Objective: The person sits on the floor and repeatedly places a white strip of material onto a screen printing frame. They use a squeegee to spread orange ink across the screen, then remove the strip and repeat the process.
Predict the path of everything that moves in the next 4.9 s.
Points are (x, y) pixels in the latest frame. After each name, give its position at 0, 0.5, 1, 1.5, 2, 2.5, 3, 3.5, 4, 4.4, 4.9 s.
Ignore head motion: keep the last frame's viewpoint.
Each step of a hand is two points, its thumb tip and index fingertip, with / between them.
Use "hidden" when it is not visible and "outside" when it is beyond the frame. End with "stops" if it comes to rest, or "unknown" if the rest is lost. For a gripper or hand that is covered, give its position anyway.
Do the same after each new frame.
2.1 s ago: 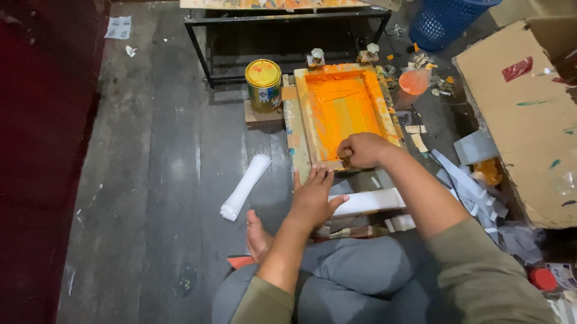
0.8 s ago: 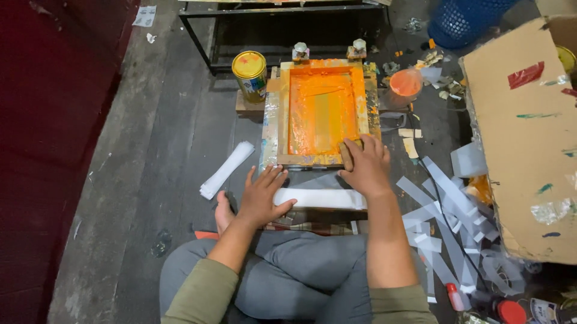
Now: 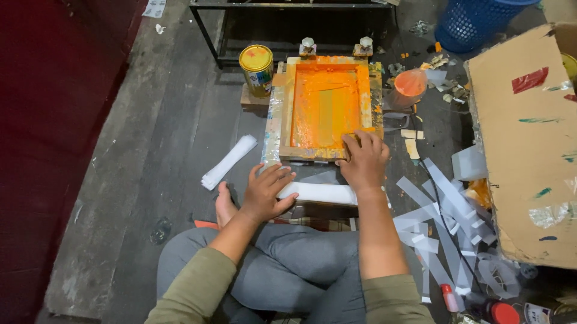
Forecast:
wooden squeegee: (357, 140) (371, 118) (372, 121) (372, 127) (369, 134) (354, 142) stops
wooden screen printing frame with orange ink: (327, 107) (331, 94) (332, 96) (332, 99) (332, 104) (325, 109) (318, 103) stops
translucent white strip: hidden (324, 150) (322, 149) (320, 153) (325, 166) (306, 170) (313, 164) (314, 171) (290, 162) (270, 156) (262, 156)
left hand: (297, 194)/(295, 176) (316, 168)/(321, 157) (316, 169)/(321, 166) (318, 175)/(318, 172) (299, 178)/(307, 170) (258, 177)/(258, 171) (268, 172)/(269, 168) (277, 178)/(276, 174) (250, 162)/(250, 155) (230, 157)/(227, 150) (238, 157)/(240, 158)
right hand: (341, 161)/(344, 139) (344, 139)/(367, 117) (345, 143)/(369, 119) (345, 146)/(367, 124) (345, 153)/(363, 127) (343, 163)/(347, 137) (282, 171)/(289, 155) (281, 169)/(278, 164) (300, 159)/(300, 153) (302, 155)/(300, 146) (306, 157)/(301, 149)

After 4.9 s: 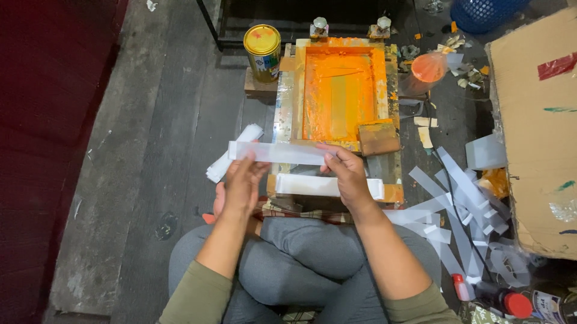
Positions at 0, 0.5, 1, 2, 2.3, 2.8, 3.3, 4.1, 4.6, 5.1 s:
translucent white strip: (279, 153) (265, 170) (281, 161) (298, 148) (298, 145) (300, 148) (302, 148) (331, 158) (346, 159) (343, 161)
left hand: (252, 154)/(255, 154) (301, 172)/(299, 168) (280, 160)/(278, 159) (251, 151)/(248, 143) (253, 152)/(251, 147) (253, 157)/(252, 149) (257, 156)/(254, 145) (281, 166)/(279, 152) (299, 184)/(301, 165) (285, 162)/(290, 166)
right hand: (327, 154)/(320, 144) (310, 169)/(302, 156) (325, 159)/(318, 148) (342, 150)/(342, 139) (345, 149)/(343, 140) (355, 154)/(346, 150) (341, 150)/(345, 139) (318, 165)/(318, 157) (311, 167)/(307, 163) (318, 165)/(311, 158)

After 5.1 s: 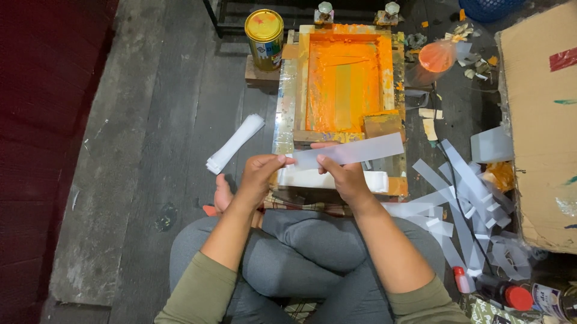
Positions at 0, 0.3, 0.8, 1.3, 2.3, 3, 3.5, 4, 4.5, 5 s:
translucent white strip: (346, 152) (331, 156) (314, 154) (294, 148) (273, 150) (268, 157) (276, 153) (291, 148) (300, 141) (280, 144)
left hand: (287, 153)/(292, 157) (283, 152)/(276, 156) (275, 150)/(261, 152) (256, 146)/(240, 136) (277, 150)/(281, 133) (299, 164)/(284, 147) (287, 152)/(280, 145) (272, 148)/(271, 145) (261, 140)/(261, 136) (240, 145)/(237, 139)
right hand: (320, 157)/(314, 149) (321, 154)/(315, 151) (327, 157)/(322, 151) (331, 148)/(326, 141) (317, 158)/(312, 144) (307, 169)/(299, 149) (323, 160)/(314, 142) (337, 154)/(330, 141) (345, 145)/(342, 141) (324, 153)/(324, 149)

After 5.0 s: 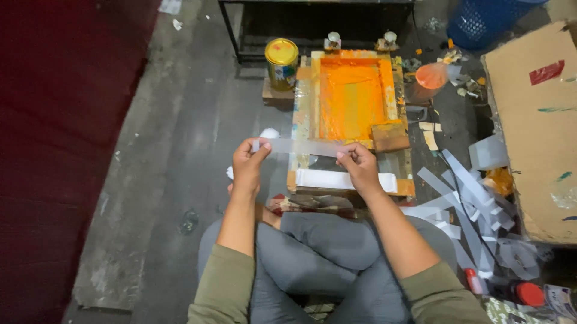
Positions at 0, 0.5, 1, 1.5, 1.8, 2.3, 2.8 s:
translucent white strip: (301, 147) (243, 128) (248, 143) (248, 149) (250, 149) (254, 154) (254, 154)
left hand: (269, 145)/(266, 141) (221, 154)/(216, 146) (228, 164)/(232, 156) (234, 164)/(233, 160) (233, 161)/(230, 154) (233, 159)/(226, 150) (330, 183)/(327, 158)
right hand: (339, 153)/(340, 151) (276, 120)/(275, 115) (260, 123)/(257, 122) (261, 143)/(258, 134) (263, 146)/(263, 141) (391, 152)/(396, 141) (371, 163)/(370, 145)

